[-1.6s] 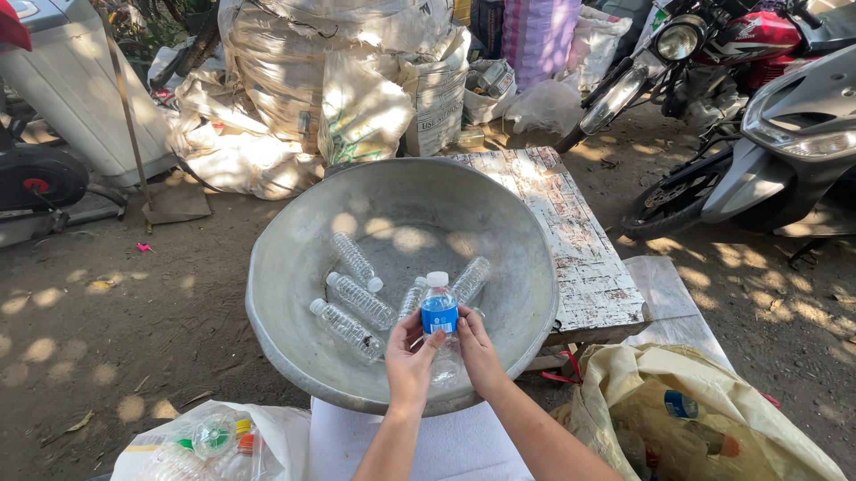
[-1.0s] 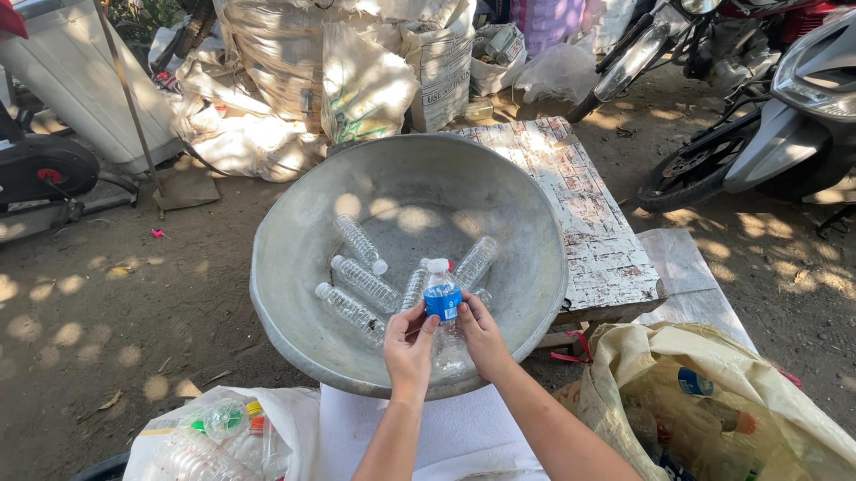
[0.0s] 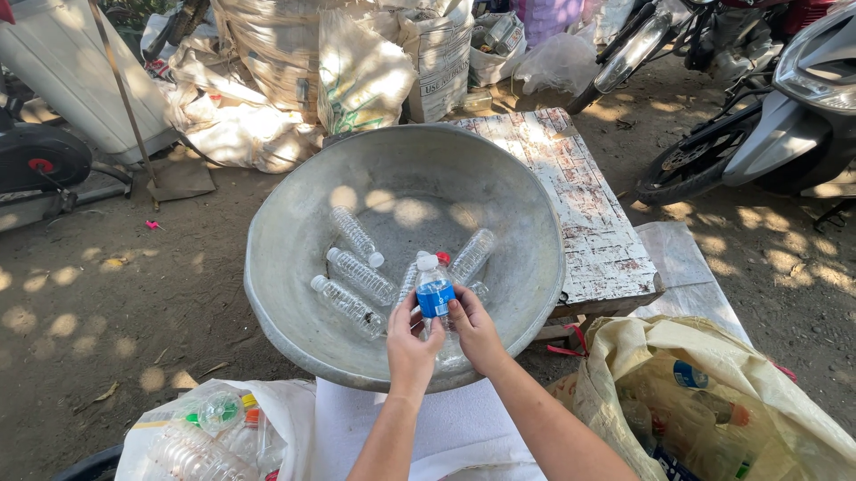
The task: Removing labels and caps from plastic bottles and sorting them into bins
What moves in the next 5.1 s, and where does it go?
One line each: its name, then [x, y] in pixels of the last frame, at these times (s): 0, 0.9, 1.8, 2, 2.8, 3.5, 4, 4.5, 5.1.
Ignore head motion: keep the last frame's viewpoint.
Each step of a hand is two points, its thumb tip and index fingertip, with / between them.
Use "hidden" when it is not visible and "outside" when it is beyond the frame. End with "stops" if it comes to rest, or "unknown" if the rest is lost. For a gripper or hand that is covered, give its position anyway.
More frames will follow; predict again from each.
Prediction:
clear plastic bottle with blue label: [437, 313] [436, 314] [439, 311] [440, 308] [479, 293] [573, 296] [559, 288] [597, 282] [509, 296]
left hand: [438, 325]/[415, 290] [440, 326]/[414, 294] [431, 321]/[405, 292] [440, 320]/[431, 313] [479, 303]/[459, 271] [582, 301]/[567, 293] [564, 289]/[542, 282] [597, 284]/[586, 270] [515, 313]/[500, 276]
right hand: [452, 303]/[446, 287] [444, 305]/[444, 286] [451, 301]/[446, 287] [453, 300]/[447, 285] [503, 287]/[490, 274] [594, 285]/[580, 299] [578, 282]/[560, 299] [621, 276]/[606, 280] [524, 302]/[514, 302]

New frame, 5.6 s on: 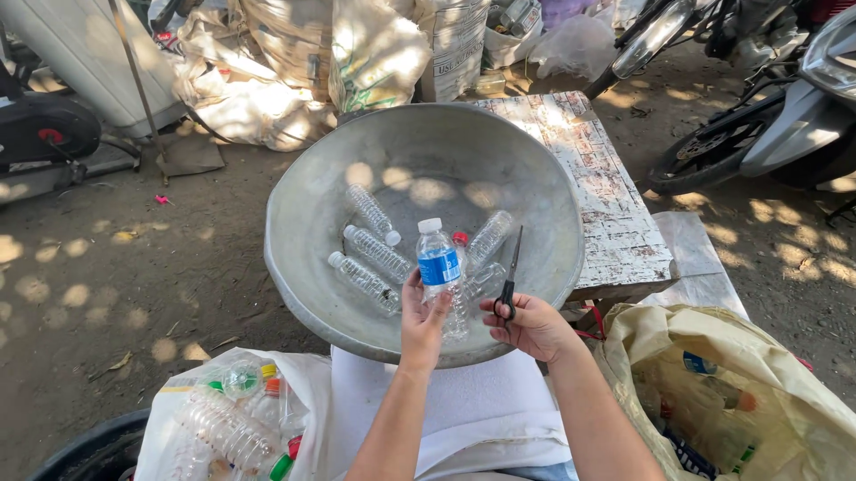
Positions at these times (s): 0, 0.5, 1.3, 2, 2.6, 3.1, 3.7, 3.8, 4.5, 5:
black-handled scissors: [508, 285] [483, 355] [470, 349] [471, 340] [466, 350] [468, 347] [469, 344] [470, 341] stops
left hand: [445, 296]/[421, 269] [428, 299]/[410, 267] [423, 301]/[405, 266] [422, 306]/[402, 271] [423, 304]/[404, 268] [425, 306]/[404, 271] [427, 308]/[405, 271] [430, 309]/[408, 271] stops
right hand: [501, 309]/[497, 307] [498, 404]/[480, 388] [491, 384]/[472, 390] [493, 376]/[475, 378] [486, 387]/[469, 388] [489, 384]/[472, 383] [494, 382]/[476, 383] [496, 378]/[476, 381] [498, 378]/[480, 381] [502, 372]/[482, 375]

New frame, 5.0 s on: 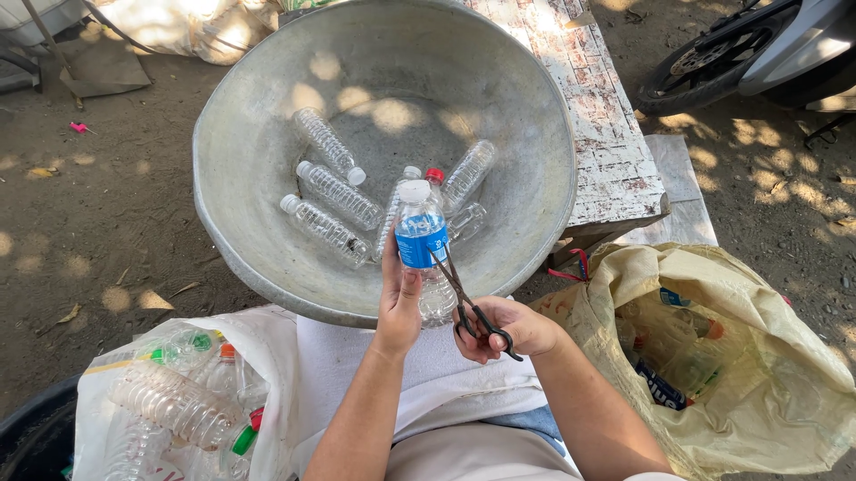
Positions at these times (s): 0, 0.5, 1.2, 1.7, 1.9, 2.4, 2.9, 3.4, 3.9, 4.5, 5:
clear plastic bottle with blue label: [425, 254] [427, 254] [424, 254] [410, 253] [410, 252] [412, 257] [412, 260] [413, 262] [414, 260] [409, 270] [411, 271]
black-handled scissors: [465, 302] [466, 300] [456, 288] [468, 304] [462, 328] [464, 320] [468, 318] [468, 318] [472, 324] [467, 327] [460, 340]
left hand: [415, 271]/[394, 225] [415, 271]/[397, 227] [420, 272]/[392, 227] [399, 267]/[375, 230] [396, 266]/[375, 229] [390, 273]/[382, 230] [380, 272]/[392, 225] [384, 275]/[407, 234] [384, 268]/[406, 229] [370, 267]/[394, 231] [391, 275]/[403, 235]
right hand: [498, 346]/[473, 343] [489, 342]/[477, 338] [463, 321]/[492, 314] [471, 340]/[489, 336] [473, 370]/[471, 366] [495, 363]/[479, 369] [498, 361]/[481, 367] [498, 363]/[483, 365] [492, 367]/[487, 364] [485, 369]/[482, 364] [484, 383]/[481, 377]

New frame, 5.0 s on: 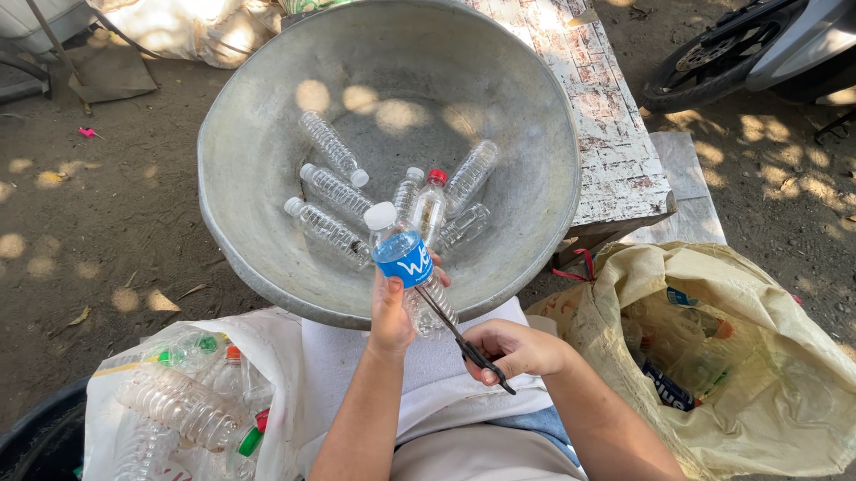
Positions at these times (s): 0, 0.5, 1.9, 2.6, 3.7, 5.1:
clear plastic bottle with blue label: [411, 271] [408, 276] [402, 279] [401, 280] [400, 288] [409, 303]
black-handled scissors: [461, 339] [459, 343] [462, 347] [457, 343] [465, 336] [502, 288]
left hand: [391, 276]/[402, 235] [408, 288]/[414, 247] [384, 284]/[407, 250] [395, 286]/[395, 250] [403, 289]/[400, 253] [398, 273]/[415, 245]
right hand: [486, 382]/[483, 376] [481, 382]/[478, 376] [485, 388]/[486, 383] [482, 385]/[480, 380] [487, 381]/[489, 378] [536, 314]/[548, 284]

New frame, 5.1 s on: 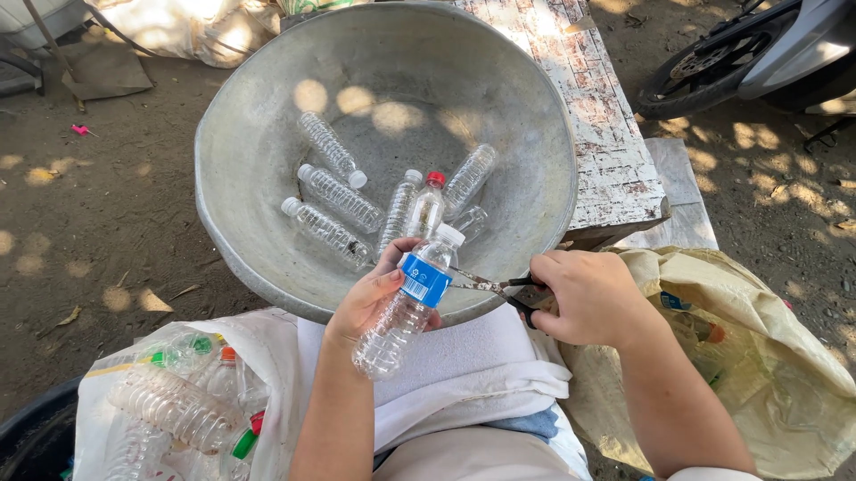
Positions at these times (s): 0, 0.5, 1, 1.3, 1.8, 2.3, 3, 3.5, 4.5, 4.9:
clear plastic bottle with blue label: [409, 301] [414, 305] [420, 322] [418, 330] [409, 329] [407, 232] [412, 243] [412, 250] [414, 253] [423, 258]
black-handled scissors: [502, 289] [506, 297] [508, 310] [510, 323] [510, 342] [490, 310] [457, 334] stops
left hand: [399, 270]/[417, 243] [412, 270]/[428, 251] [426, 284]/[445, 270] [432, 293]/[451, 284] [437, 300]/[452, 307] [302, 200]/[401, 204] [407, 263]/[410, 228] [418, 276]/[414, 226] [420, 279]/[414, 230] [427, 284]/[421, 232]
right hand: [535, 315]/[548, 285] [549, 320]/[560, 288] [551, 328]/[554, 297] [552, 346]/[557, 314] [539, 367]/[558, 348] [492, 344]/[505, 344] [467, 378]/[461, 364] [465, 379]/[470, 374] stops

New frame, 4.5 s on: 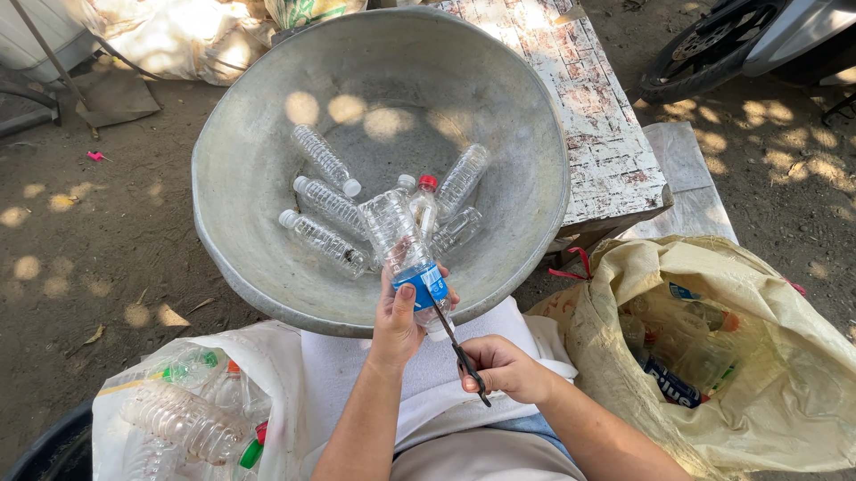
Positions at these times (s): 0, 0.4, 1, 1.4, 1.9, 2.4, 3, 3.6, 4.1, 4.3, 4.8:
clear plastic bottle with blue label: [407, 263] [416, 268] [420, 269] [425, 269] [431, 263] [434, 253] [438, 263] [425, 242] [410, 236] stops
black-handled scissors: [456, 346] [457, 342] [463, 336] [492, 327] [621, 194] [589, 189] hidden hidden hidden hidden hidden
left hand: [413, 289]/[406, 240] [421, 293]/[413, 242] [422, 294]/[416, 244] [426, 290]/[419, 243] [434, 279]/[429, 243] [434, 269]/[430, 232] [443, 277]/[434, 235] [437, 270]/[418, 230] [414, 265]/[397, 241] [408, 263]/[394, 243] [400, 266]/[397, 242]
right hand: [465, 386]/[473, 384] [469, 384]/[472, 379] [475, 377]/[478, 375] [497, 362]/[497, 361] [599, 212]/[612, 231] [585, 208]/[601, 204] [566, 209]/[563, 207] [457, 249]/[460, 216] [424, 256]/[431, 226] [421, 254]/[431, 228] [436, 243]/[421, 230]

